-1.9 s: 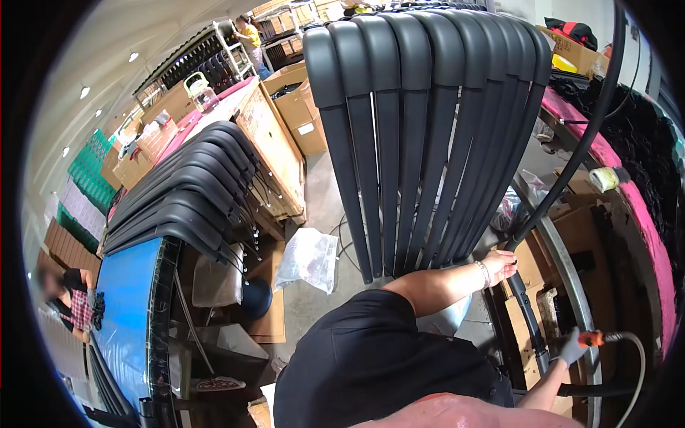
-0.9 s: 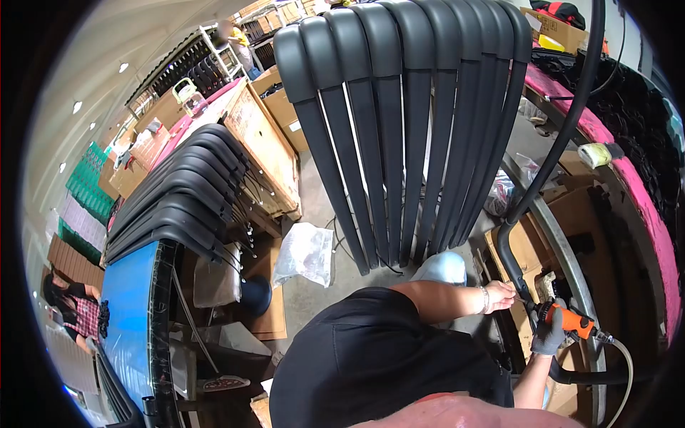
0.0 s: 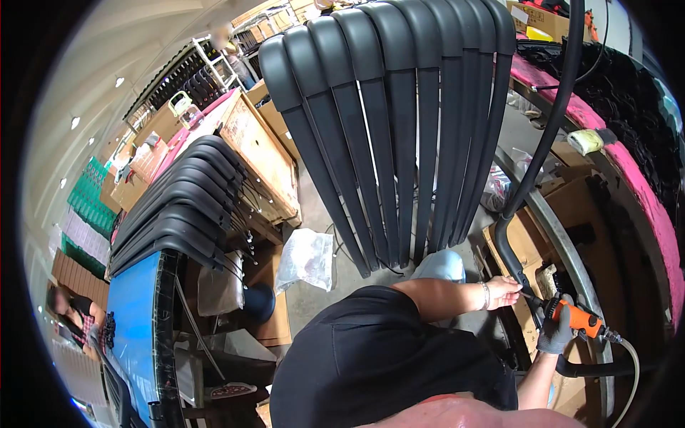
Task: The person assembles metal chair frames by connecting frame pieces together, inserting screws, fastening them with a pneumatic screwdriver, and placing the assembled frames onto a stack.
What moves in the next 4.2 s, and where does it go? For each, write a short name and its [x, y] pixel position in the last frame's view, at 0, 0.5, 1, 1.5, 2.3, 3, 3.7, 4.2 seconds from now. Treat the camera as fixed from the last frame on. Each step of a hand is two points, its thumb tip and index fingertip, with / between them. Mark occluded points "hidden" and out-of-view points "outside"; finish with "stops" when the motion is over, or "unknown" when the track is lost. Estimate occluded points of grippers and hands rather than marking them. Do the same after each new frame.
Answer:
orange pneumatic screwdriver: [578, 318] [579, 318] [578, 318] [578, 322] [583, 353] [583, 335] [581, 329] [588, 327]
assembled black chair frame: [513, 264] [513, 264] [513, 264] [513, 264] [513, 264] [513, 264] [531, 286] [530, 282]
left hand: [520, 286]/[518, 285] [522, 285]/[518, 287] [520, 286]/[517, 290] [519, 284]/[517, 288] [547, 326]/[548, 330] [555, 267]/[556, 262] [545, 174]/[542, 177] [541, 172]/[539, 170]
right hand: [566, 308]/[574, 296] [566, 308]/[565, 296] [564, 309]/[564, 296] [561, 309]/[564, 296] [574, 335]/[580, 335] [568, 323]/[575, 324] stops

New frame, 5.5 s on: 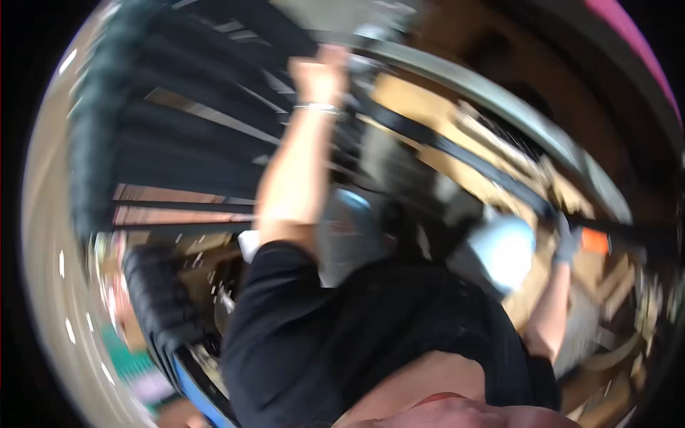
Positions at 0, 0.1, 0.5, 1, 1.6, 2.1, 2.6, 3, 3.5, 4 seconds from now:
assembled black chair frame: [444, 144] [435, 145] [367, 214] [261, 341] [209, 326] [173, 313] [98, 282] [101, 272] [135, 238] [132, 250]
left hand: [341, 50]/[329, 72] [334, 53]/[323, 58] [138, 267]/[120, 244] [148, 280]/[148, 275] [170, 274]/[175, 279] [171, 270]/[173, 273] [180, 280]/[184, 276] [169, 266]/[164, 261] [154, 242]/[149, 233] [149, 297]/[142, 312]
right hand: [560, 214]/[565, 210] [565, 203]/[567, 196] [603, 180]/[600, 164] unknown

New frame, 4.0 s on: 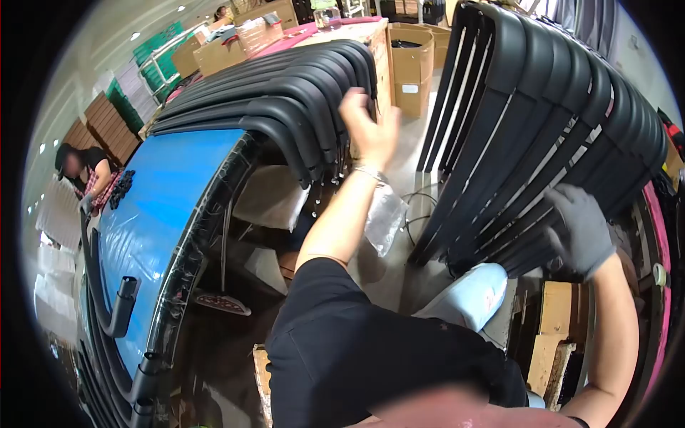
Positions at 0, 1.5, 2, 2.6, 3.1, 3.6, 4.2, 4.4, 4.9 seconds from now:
curved black side tube with cable: [359, 70] [411, 143] [582, 176] [605, 273] [625, 303] [650, 288] [659, 276] [658, 276] [644, 292]
left hand: [396, 111]/[363, 92] [466, 179]/[459, 151] [597, 277]/[612, 233] [634, 285]/[644, 265] [629, 333]/[630, 325] [626, 317]/[626, 311] [625, 314]/[624, 308] [623, 314]/[623, 308] [616, 316]/[619, 299]
right hand: [559, 230]/[555, 194] [523, 306]/[512, 301] [566, 297]/[557, 279] [578, 375]/[579, 369] [539, 408]/[536, 404] [588, 422]/[587, 420] unknown

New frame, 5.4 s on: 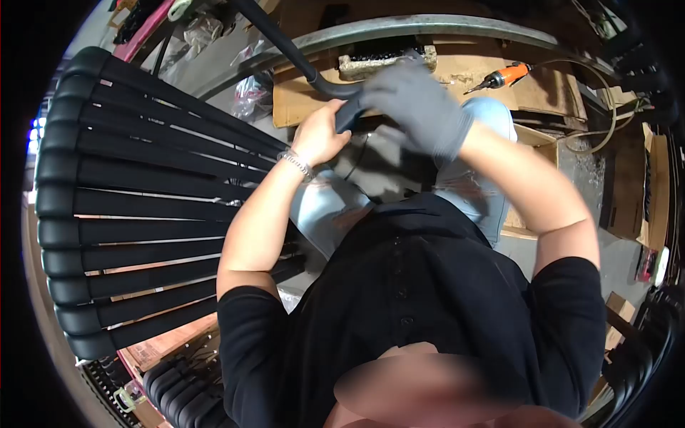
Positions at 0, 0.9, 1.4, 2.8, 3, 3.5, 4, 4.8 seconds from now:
curved black side tube with cable: [278, 41] [275, 32] [278, 32] [261, 17] stops
short black connector bar: [351, 110] [427, 91] [421, 95] [415, 94] [416, 95] [416, 94] [418, 90] [429, 89]
left hand: [354, 131]/[344, 102] [299, 37]/[291, 37] [300, 35]/[292, 36] [390, 52]/[378, 46] [397, 47]/[381, 43] [399, 51]/[383, 53] [392, 53]/[385, 52] [382, 52]/[379, 48]
right hand: [383, 120]/[370, 99] [454, 77]/[452, 70] [436, 83]/[427, 69] [434, 83]/[429, 70] [434, 82]/[430, 70] [433, 81]/[429, 70] [440, 71]/[440, 59] [506, 67]/[506, 74]

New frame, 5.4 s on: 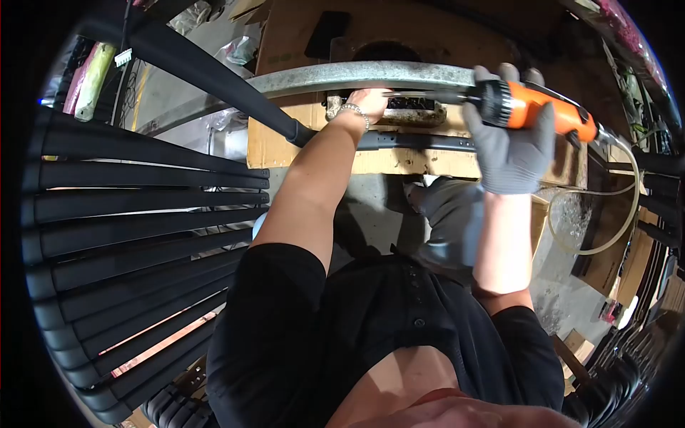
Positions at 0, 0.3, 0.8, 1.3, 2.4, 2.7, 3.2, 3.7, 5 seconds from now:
orange pneumatic screwdriver: [530, 107] [490, 84] [446, 112] [426, 119] [432, 113] [407, 99] [389, 103] [380, 108] [407, 127]
curved black side tube with cable: [203, 70] [203, 70] [203, 70] [203, 70] [203, 70] [203, 70] [295, 144] [255, 118] [255, 118]
small black screws: hidden hidden [353, 121] [342, 131] [382, 139] [361, 139] [318, 142] [263, 147] [337, 152]
left hand: [384, 102]/[388, 95] [382, 103]/[388, 96] [347, 126]/[346, 118] [332, 131]/[334, 127] [374, 146]/[370, 141] [338, 145]/[332, 146] [297, 96]/[286, 103] [266, 126]/[264, 131] [325, 150]/[327, 152]
right hand: [549, 111]/[531, 73] [468, 75]/[478, 60] [399, 119]/[429, 73] [383, 137]/[403, 87] [403, 120]/[409, 103] [381, 120]/[388, 107] [365, 125]/[372, 114] [361, 132]/[366, 117] [370, 144]/[368, 123]

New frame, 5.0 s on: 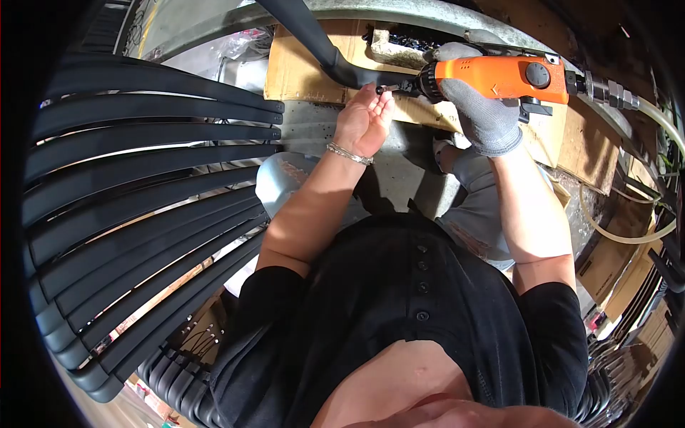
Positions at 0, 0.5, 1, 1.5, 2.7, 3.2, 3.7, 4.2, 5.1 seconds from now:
orange pneumatic screwdriver: [498, 79] [513, 64] [502, 58] [496, 57] [587, 163] [573, 126] stops
curved black side tube with cable: [302, 25] [302, 25] [302, 25] [308, 7] outside hidden hidden hidden hidden
left hand: [367, 84]/[370, 87] [412, 81]/[424, 87] [348, 33]/[333, 34] outside outside/[271, 3] outside outside outside unknown
right hand: [445, 85]/[443, 61] [466, 69]/[472, 60] [461, 69]/[470, 60] [456, 66]/[466, 58] [576, 146]/[574, 151] unknown

